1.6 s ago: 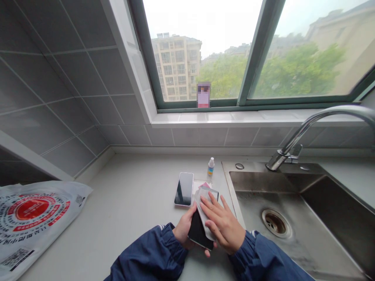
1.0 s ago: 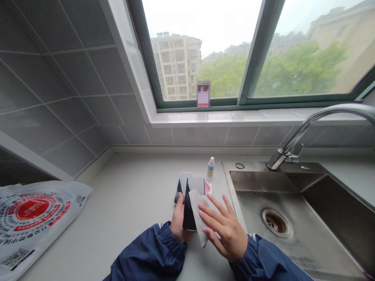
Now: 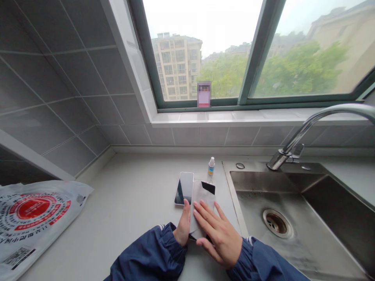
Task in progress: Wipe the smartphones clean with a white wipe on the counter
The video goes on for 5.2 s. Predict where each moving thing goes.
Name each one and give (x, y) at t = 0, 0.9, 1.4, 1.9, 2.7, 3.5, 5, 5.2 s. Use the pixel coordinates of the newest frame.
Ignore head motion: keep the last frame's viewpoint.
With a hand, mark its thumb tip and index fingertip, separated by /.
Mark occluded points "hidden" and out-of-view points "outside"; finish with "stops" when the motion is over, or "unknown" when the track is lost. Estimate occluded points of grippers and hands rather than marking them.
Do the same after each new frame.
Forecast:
white smartphone: (203, 211) (192, 200) (208, 191) (195, 208) (197, 222) (197, 218) hidden (201, 233)
white wipe: (200, 209) (205, 210) (223, 206) (215, 219) (227, 195) (198, 216) (202, 208) (202, 208)
left hand: (187, 199)/(210, 203) (179, 195)/(205, 191) (200, 204)/(199, 189) (206, 223)/(199, 190) (181, 196)/(212, 200) (184, 193)/(210, 201) unknown
right hand: (200, 240)/(194, 213) (214, 223)/(202, 212) (223, 199)/(220, 194) (213, 204)/(208, 202) (233, 194)/(226, 186) (197, 262)/(186, 236) (208, 223)/(205, 201) (208, 221)/(205, 199)

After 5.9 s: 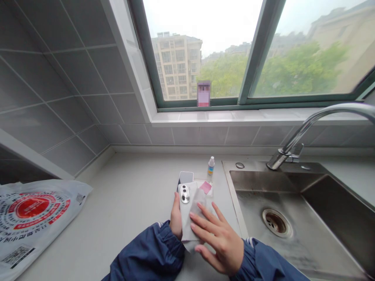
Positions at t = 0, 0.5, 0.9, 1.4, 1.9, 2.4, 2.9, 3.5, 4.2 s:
white smartphone: (190, 212) (186, 207) (187, 208) (187, 209) (190, 211) (188, 207) (189, 209) (190, 210) (199, 226)
white wipe: (198, 217) (194, 216) (191, 223) (196, 219) (193, 224) (197, 215) (196, 217) (196, 221) (198, 210)
left hand: (181, 192)/(207, 195) (173, 190)/(195, 189) (173, 192)/(194, 191) (173, 193)/(195, 192) (178, 193)/(199, 194) (177, 191)/(201, 193) (179, 193)/(203, 197) (179, 194)/(201, 194) (191, 199)/(209, 197)
right hand: (200, 246)/(191, 227) (201, 247)/(188, 233) (196, 254)/(184, 237) (199, 240)/(192, 235) (196, 248)/(189, 241) (202, 236)/(194, 230) (198, 242)/(192, 234) (195, 249)/(190, 240) (203, 225)/(203, 200)

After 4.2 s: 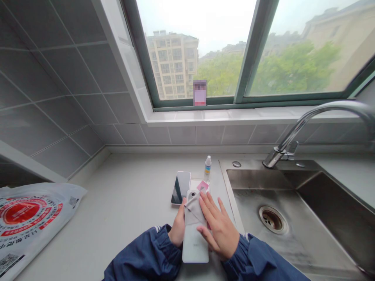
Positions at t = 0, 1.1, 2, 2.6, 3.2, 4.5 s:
white smartphone: (196, 226) (197, 247) (197, 248) (192, 234) (191, 220) hidden
white wipe: (195, 210) (201, 218) (203, 216) (197, 197) (191, 213) (190, 212)
left hand: (187, 199)/(206, 197) (198, 208)/(222, 246) (199, 208)/(223, 246) (189, 198)/(212, 220) (184, 193)/(204, 200) unknown
right hand: (200, 226)/(199, 200) (214, 209)/(201, 204) (213, 208)/(212, 226) (208, 218)/(200, 206) (202, 243)/(189, 231) (197, 233)/(195, 205)

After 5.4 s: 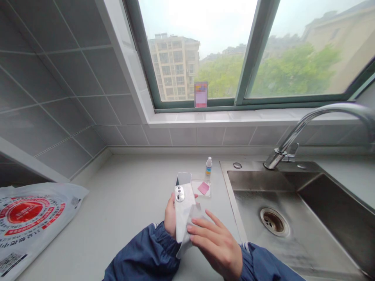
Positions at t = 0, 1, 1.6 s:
right hand: (198, 243)/(192, 241) (196, 242)/(190, 233) (195, 247)/(189, 231)

